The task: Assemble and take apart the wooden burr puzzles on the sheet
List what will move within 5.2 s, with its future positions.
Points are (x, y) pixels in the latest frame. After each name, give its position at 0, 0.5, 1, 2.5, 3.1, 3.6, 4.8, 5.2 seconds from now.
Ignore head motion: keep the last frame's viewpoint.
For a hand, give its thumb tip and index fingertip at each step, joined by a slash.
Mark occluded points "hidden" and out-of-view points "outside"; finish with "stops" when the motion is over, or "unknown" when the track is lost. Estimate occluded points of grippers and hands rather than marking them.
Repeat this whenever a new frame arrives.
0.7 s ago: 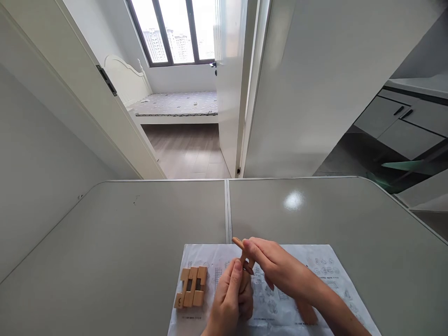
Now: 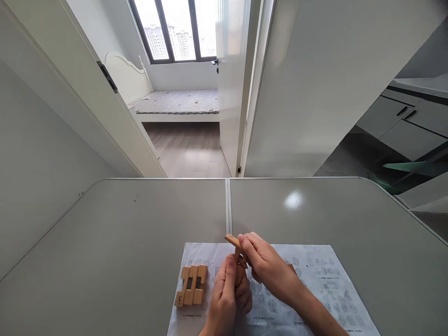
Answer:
flat notched wooden slat marked 3: (239, 259) (237, 257) (236, 258) (248, 263) (257, 272) (252, 248) (248, 247) (246, 249)
flat slotted wooden slat: (235, 243) (233, 241) (232, 240) (245, 237) (251, 244) (234, 255) (235, 247) (233, 248)
left hand: (231, 258)/(235, 281) (231, 257)/(236, 283) (230, 257)/(235, 280) (242, 265)/(253, 281) (253, 275)/(259, 295) (246, 268)/(249, 289) (238, 257)/(249, 273) (233, 256)/(247, 271)
right hand: (239, 233)/(245, 258) (234, 235)/(227, 252) (235, 236)/(222, 243) (251, 232)/(234, 239) (252, 242)/(237, 252) (236, 251)/(224, 255) (232, 253)/(220, 261) (225, 254)/(218, 265)

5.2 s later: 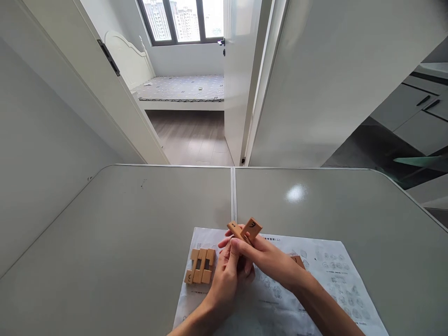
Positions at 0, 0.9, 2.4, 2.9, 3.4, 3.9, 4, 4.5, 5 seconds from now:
flat notched wooden slat marked 3: (249, 232) (254, 230) (240, 226) (238, 219) (240, 222) (242, 225) (244, 226) (246, 234) (256, 251)
flat slotted wooden slat: (237, 231) (247, 240) (242, 233) (232, 234) (232, 236) (255, 239) (257, 242) (262, 248) (265, 252)
flat wooden slat with T-shaped notch: (298, 261) (298, 261) (279, 240) (255, 230) (251, 239) (248, 242) (246, 244) (251, 251) (250, 259)
left hand: (237, 239)/(249, 253) (248, 247)/(254, 258) (244, 241)/(251, 250) (244, 241)/(248, 252) (248, 249)/(251, 258) (248, 250)/(254, 260) (250, 251)/(255, 263) (256, 258)/(267, 274) (268, 271)/(276, 285)
right hand: (230, 236)/(222, 246) (248, 254)/(240, 251) (287, 225)/(287, 233) (269, 223)/(269, 230) (263, 227)/(265, 236) (261, 230)/(265, 240) (259, 232)/(264, 242) (260, 236)/(266, 246) (257, 239)/(263, 246)

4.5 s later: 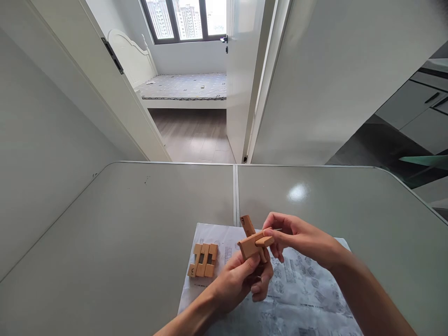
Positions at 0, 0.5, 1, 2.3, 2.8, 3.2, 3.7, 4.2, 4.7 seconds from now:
flat notched wooden slat marked 3: (249, 228) (257, 242) (257, 239) (307, 213) (305, 209) stops
flat slotted wooden slat: (264, 242) (266, 245) (267, 243) (306, 212) (307, 221) stops
flat wooden slat with T-shaped notch: (253, 245) (252, 251) (250, 248) (311, 212) (315, 220) stops
left hand: (258, 250)/(268, 266) (270, 263)/(277, 278) (269, 259)/(278, 273) (283, 272)/(282, 278) (284, 272)/(283, 278) (284, 273)/(283, 279) (286, 275)/(285, 281) (286, 278)/(285, 281) (288, 284)/(289, 286)
right hand: (262, 229)/(268, 240) (259, 233)/(265, 240) (260, 226)/(267, 235) (314, 201)/(318, 207) (298, 201)/(300, 207) (277, 217)/(282, 225) (275, 219)/(282, 227) stops

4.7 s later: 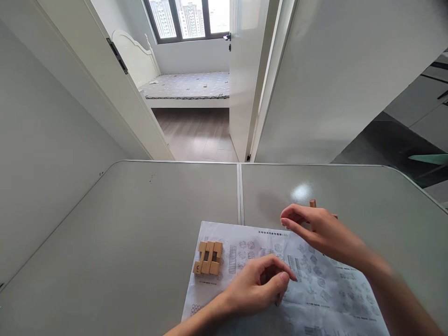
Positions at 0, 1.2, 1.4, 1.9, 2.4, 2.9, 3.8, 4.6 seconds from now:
left hand: (293, 282)/(294, 285) (295, 287)/(299, 288) (293, 287)/(301, 292) (295, 294)/(303, 299) (295, 296)/(304, 301) (294, 296)/(304, 302) (293, 297)/(304, 303) (292, 297)/(306, 305)
right hand: (280, 219)/(285, 229) (280, 221)/(284, 230) (279, 223)/(283, 232) (276, 229)/(279, 236) (275, 230)/(278, 238) (275, 231)/(276, 238) (266, 236)/(268, 244) (255, 244)/(253, 245)

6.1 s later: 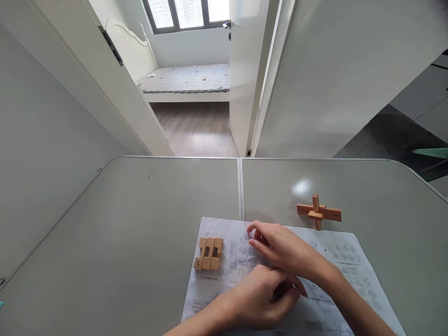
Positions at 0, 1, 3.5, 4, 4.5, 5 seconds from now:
notched wooden block marked 3: (201, 254) (201, 254) (241, 224) (266, 242) (267, 252) (269, 252)
notched wooden block: (209, 254) (209, 254) (249, 235) (279, 250) (283, 259) (297, 256)
notched wooden block marked 1: (217, 254) (217, 254) (255, 235) (283, 251) (284, 259) (285, 253)
left hand: (294, 295)/(308, 302) (297, 298)/(310, 305) (293, 297)/(303, 302) (294, 315)/(307, 321) (288, 307)/(304, 315) (270, 266)/(280, 244)
right hand: (252, 241)/(249, 240) (251, 241)/(249, 243) (247, 235)/(240, 230) (277, 251)/(269, 247) (282, 265)/(266, 260) (286, 265)/(274, 232)

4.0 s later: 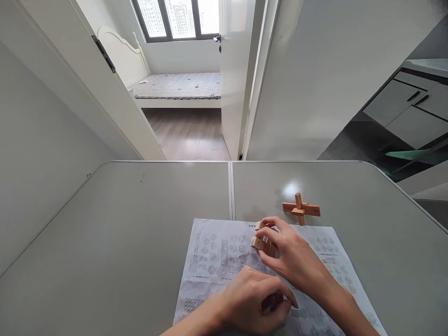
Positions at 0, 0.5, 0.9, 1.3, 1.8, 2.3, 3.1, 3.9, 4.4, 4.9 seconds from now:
notched wooden block marked 3: (255, 240) (256, 250) (257, 248) (255, 247) (257, 240) (256, 234) (263, 238) (268, 251) (253, 231) (259, 239)
notched wooden block: (264, 244) (267, 251) (278, 247) stops
notched wooden block marked 1: (271, 247) (272, 256) (272, 250) (276, 249) (279, 243) (277, 240) (275, 275) (278, 234) (276, 244) (273, 243)
left hand: (281, 306)/(292, 311) (275, 299)/(288, 304) (259, 262)/(267, 240) (250, 264)/(256, 231) (264, 260)/(259, 225) (264, 254)/(255, 222) (263, 261)/(269, 233) (270, 267)/(266, 264) (260, 239)/(251, 215) (270, 257)/(260, 222)
right hand: (265, 248)/(258, 244) (270, 261)/(256, 257) (274, 262)/(262, 230) (277, 261)/(270, 235) (281, 260)/(280, 226) (277, 256)/(279, 225) (290, 309)/(263, 252) (266, 274)/(267, 240) (278, 251)/(273, 230) (278, 255)/(272, 246)

